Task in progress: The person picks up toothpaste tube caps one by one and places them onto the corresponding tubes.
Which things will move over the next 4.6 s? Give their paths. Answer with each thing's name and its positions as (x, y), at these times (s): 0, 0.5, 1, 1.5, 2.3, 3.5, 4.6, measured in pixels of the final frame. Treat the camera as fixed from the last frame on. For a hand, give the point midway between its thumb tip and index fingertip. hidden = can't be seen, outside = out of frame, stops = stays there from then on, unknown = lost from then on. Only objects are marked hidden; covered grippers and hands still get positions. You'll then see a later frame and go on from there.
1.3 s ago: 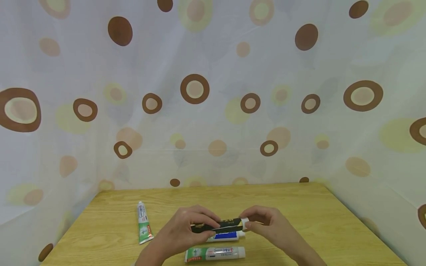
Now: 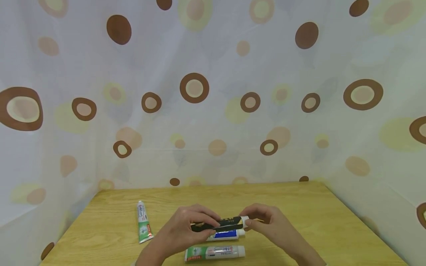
black toothpaste tube: (218, 225) (217, 224) (218, 225) (218, 225) (219, 224) (216, 215) (214, 209)
white toothpaste cap: (245, 222) (246, 221) (245, 220) (245, 220) (244, 218) (245, 214) (241, 208)
left hand: (222, 226) (222, 226) (222, 227) (224, 227) (225, 226) (213, 212) (212, 207)
right hand: (247, 214) (247, 213) (245, 215) (245, 214) (247, 212) (246, 208) (240, 204)

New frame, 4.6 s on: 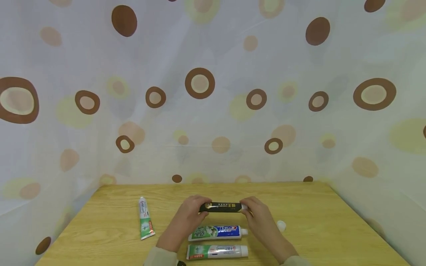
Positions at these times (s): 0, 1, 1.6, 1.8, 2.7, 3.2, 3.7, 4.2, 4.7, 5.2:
black toothpaste tube: (217, 208) (215, 214) (214, 219) stops
white toothpaste cap: (244, 208) (240, 212) (238, 217) stops
left hand: (215, 206) (213, 212) (211, 215) (211, 212) (163, 202) (162, 216) (162, 224) (158, 217) (155, 218) (159, 206)
right hand: (244, 204) (240, 209) (239, 213) (240, 210) (276, 210) (276, 222) (279, 225) stops

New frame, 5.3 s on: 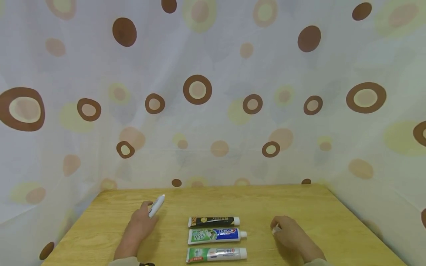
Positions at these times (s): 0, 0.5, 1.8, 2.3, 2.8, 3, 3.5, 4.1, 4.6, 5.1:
white and green toothpaste tube: (152, 211) (163, 202) (182, 197) (187, 198) (192, 199) (194, 199) (198, 202) (204, 208) (208, 211) (212, 215)
white toothpaste cap: (276, 229) (274, 221) (266, 203) (263, 202) (262, 200) (261, 200) (257, 201) (247, 208) (241, 210) (239, 213)
left hand: (161, 206) (173, 198) (192, 195) (196, 197) (198, 199) (200, 199) (204, 203) (209, 210) (213, 215) (217, 217)
right hand: (275, 226) (272, 218) (265, 198) (264, 196) (262, 195) (262, 195) (258, 197) (248, 203) (244, 204) (242, 207)

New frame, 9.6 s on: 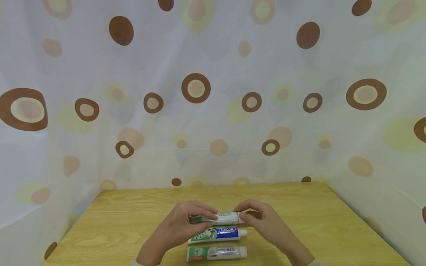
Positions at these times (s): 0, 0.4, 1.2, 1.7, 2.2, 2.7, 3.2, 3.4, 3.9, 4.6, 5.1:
white and green toothpaste tube: (214, 219) (214, 219) (214, 218) (213, 217) (213, 217) (214, 217) (213, 217) (214, 218) (213, 218) (215, 220) (216, 227)
white toothpaste cap: (242, 217) (243, 218) (241, 215) (242, 216) (241, 215) (242, 216) (242, 216) (242, 216) (241, 216) (242, 219) (241, 226)
left hand: (221, 218) (220, 218) (220, 218) (220, 218) (220, 218) (220, 218) (220, 218) (220, 218) (220, 218) (221, 220) (221, 227)
right hand: (241, 209) (241, 207) (242, 209) (243, 207) (242, 208) (243, 207) (243, 207) (243, 207) (242, 209) (242, 211) (241, 219)

